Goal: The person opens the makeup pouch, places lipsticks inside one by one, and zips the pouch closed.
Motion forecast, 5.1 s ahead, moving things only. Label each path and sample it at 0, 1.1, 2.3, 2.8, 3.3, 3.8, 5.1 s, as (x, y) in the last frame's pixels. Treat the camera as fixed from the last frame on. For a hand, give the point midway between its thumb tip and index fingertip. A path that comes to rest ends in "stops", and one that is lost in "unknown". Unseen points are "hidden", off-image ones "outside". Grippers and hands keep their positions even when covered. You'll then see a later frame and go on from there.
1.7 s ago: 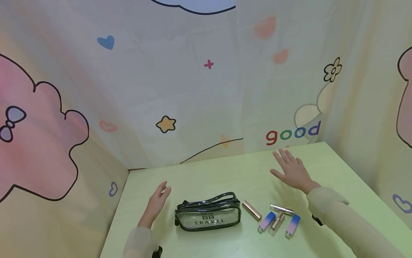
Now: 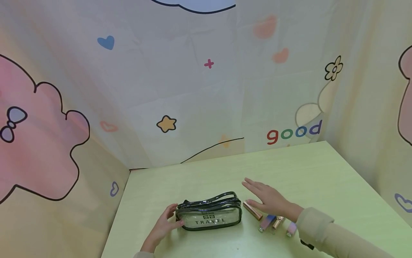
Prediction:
clear TRAVEL makeup pouch with black trim: (209, 214) (210, 213) (215, 211) (216, 210) (216, 210) (219, 211) (222, 212)
left hand: (185, 206) (187, 206) (193, 201) (196, 200) (197, 200) (200, 200) (201, 203)
right hand: (244, 188) (242, 193) (240, 194) (239, 193) (239, 194) (231, 194) (217, 206)

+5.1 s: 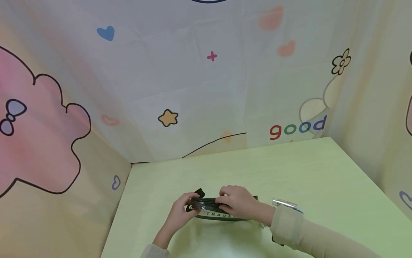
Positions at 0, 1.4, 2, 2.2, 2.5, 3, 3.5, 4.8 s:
clear TRAVEL makeup pouch with black trim: (223, 207) (227, 206) (230, 207) (231, 207) stops
left hand: (203, 198) (206, 197) (207, 199) (207, 199) (209, 199) (215, 198) (215, 198) (214, 201)

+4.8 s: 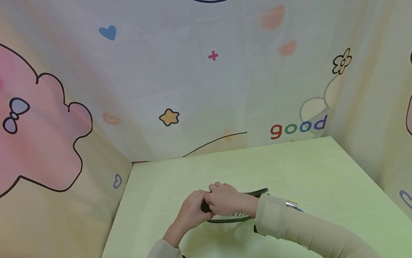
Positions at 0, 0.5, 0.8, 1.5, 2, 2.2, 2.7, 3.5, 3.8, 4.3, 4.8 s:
right hand: (212, 199) (214, 201) (216, 204) (214, 194) (219, 189) (221, 187) (219, 186) (216, 188) (216, 188) (216, 189) (216, 194)

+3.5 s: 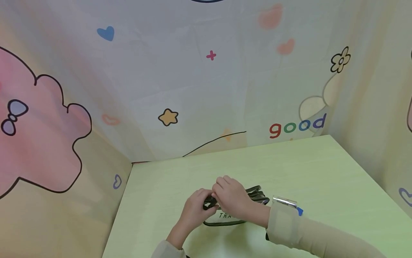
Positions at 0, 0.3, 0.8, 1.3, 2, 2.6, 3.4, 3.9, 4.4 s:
right hand: (215, 187) (215, 188) (215, 189) (215, 193) (220, 196) (221, 194) (224, 189) stops

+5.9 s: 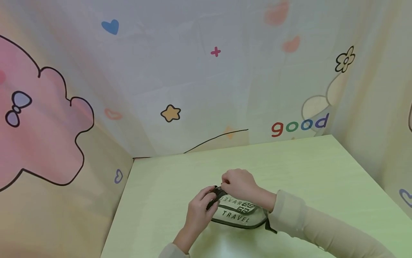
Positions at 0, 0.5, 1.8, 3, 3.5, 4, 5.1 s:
left hand: (219, 195) (216, 196) (218, 196) (222, 204) (218, 206) (215, 206) (213, 206)
right hand: (227, 183) (226, 181) (236, 188) (255, 188) (262, 186) stops

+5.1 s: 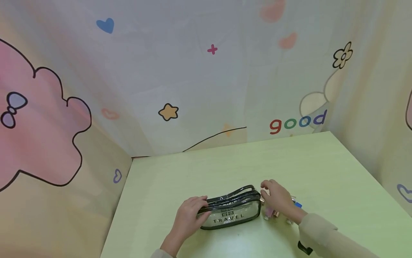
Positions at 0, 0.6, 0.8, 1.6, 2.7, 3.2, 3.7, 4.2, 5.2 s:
clear TRAVEL makeup pouch with black trim: (229, 211) (227, 210) (227, 210) (224, 205) (223, 202) stops
left hand: (211, 205) (208, 195) (211, 195) (205, 187) (203, 186) (200, 186) (201, 189) stops
right hand: (259, 186) (247, 191) (241, 200) (242, 204) (236, 197) (246, 185) (267, 176) (279, 179) (284, 187)

